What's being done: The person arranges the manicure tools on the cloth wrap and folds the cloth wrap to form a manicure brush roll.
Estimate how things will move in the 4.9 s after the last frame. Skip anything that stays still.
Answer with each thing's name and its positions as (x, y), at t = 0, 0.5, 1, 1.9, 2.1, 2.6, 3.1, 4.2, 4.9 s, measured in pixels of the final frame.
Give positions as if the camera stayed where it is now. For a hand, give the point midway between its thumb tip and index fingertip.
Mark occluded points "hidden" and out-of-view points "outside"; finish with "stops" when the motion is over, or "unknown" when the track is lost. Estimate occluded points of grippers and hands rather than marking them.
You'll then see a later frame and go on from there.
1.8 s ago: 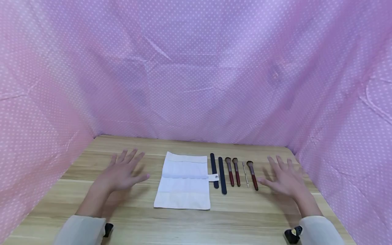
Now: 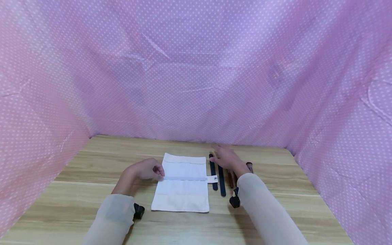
black nail file: (213, 171) (213, 171) (213, 171) (213, 172) (213, 171) (213, 165) (210, 148) (176, 151) (171, 158)
right hand: (209, 152) (208, 156) (206, 159) (207, 162) (207, 161) (208, 146) (206, 129) (179, 132) (174, 137)

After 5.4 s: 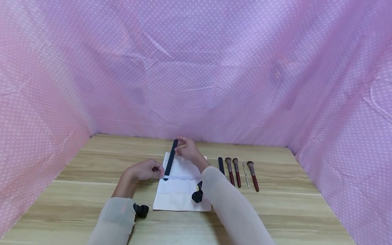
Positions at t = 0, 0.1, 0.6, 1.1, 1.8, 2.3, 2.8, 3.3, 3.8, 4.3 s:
black nail file: (171, 160) (171, 161) (169, 167) (168, 176) (166, 181) (165, 182) (166, 185) stops
left hand: (160, 178) (160, 178) (159, 178) (160, 180) (159, 180) (159, 180) (158, 179) (160, 180) (160, 180) (171, 175)
right hand: (174, 145) (174, 146) (172, 152) (170, 160) (167, 166) (166, 167) (182, 153) (209, 149) (219, 156) (219, 162)

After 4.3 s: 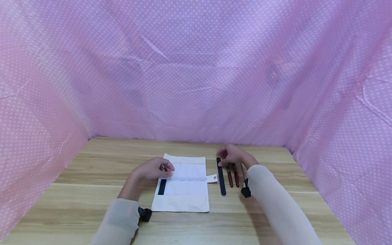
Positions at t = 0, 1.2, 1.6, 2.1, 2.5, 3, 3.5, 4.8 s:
black nail file: (221, 176) (222, 177) (218, 171) (217, 160) (213, 154) (195, 151) (182, 151) (179, 160)
right hand: (217, 161) (219, 164) (216, 157) (213, 142) (209, 136) (196, 133) (184, 134) (181, 144)

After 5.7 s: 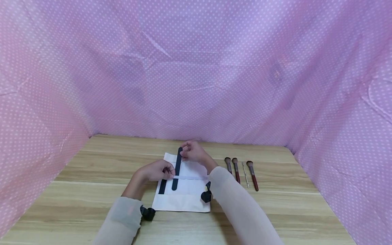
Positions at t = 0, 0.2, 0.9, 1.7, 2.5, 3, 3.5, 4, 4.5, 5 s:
black nail file: (178, 169) (177, 172) (176, 178) (176, 180) stops
red-handled makeup brush: (229, 167) (229, 167) (229, 167) (229, 167) (229, 167) (233, 174) (228, 175) (223, 172) (212, 160) (195, 150)
left hand: (170, 179) (170, 179) (170, 178) (170, 178) (170, 180) (170, 180) (170, 180) (172, 179) (179, 179) (178, 180)
right hand: (179, 152) (179, 155) (177, 161) (177, 164) (215, 155) (226, 162) (218, 166) (213, 165) (203, 153) (188, 141)

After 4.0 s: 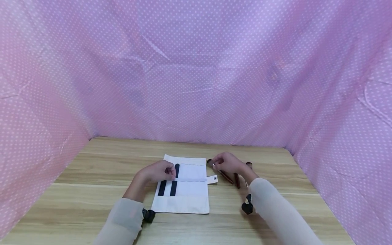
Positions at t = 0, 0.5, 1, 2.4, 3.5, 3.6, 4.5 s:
red-handled makeup brush: (220, 171) (209, 160) (193, 151) (184, 170) (183, 180) (183, 180) (183, 184)
right hand: (212, 166) (202, 155) (187, 143) (182, 160) (181, 171) (181, 171) (220, 159)

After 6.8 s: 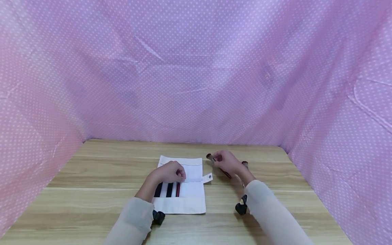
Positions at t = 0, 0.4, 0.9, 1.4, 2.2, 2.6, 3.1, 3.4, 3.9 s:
red-handled makeup brush: (219, 166) (209, 155) (194, 152) (188, 157) (187, 167) (188, 170) (187, 174) (187, 177) (187, 182)
right hand: (211, 162) (203, 150) (189, 145) (184, 150) (185, 161) (186, 163) (186, 166) (185, 166) (185, 173)

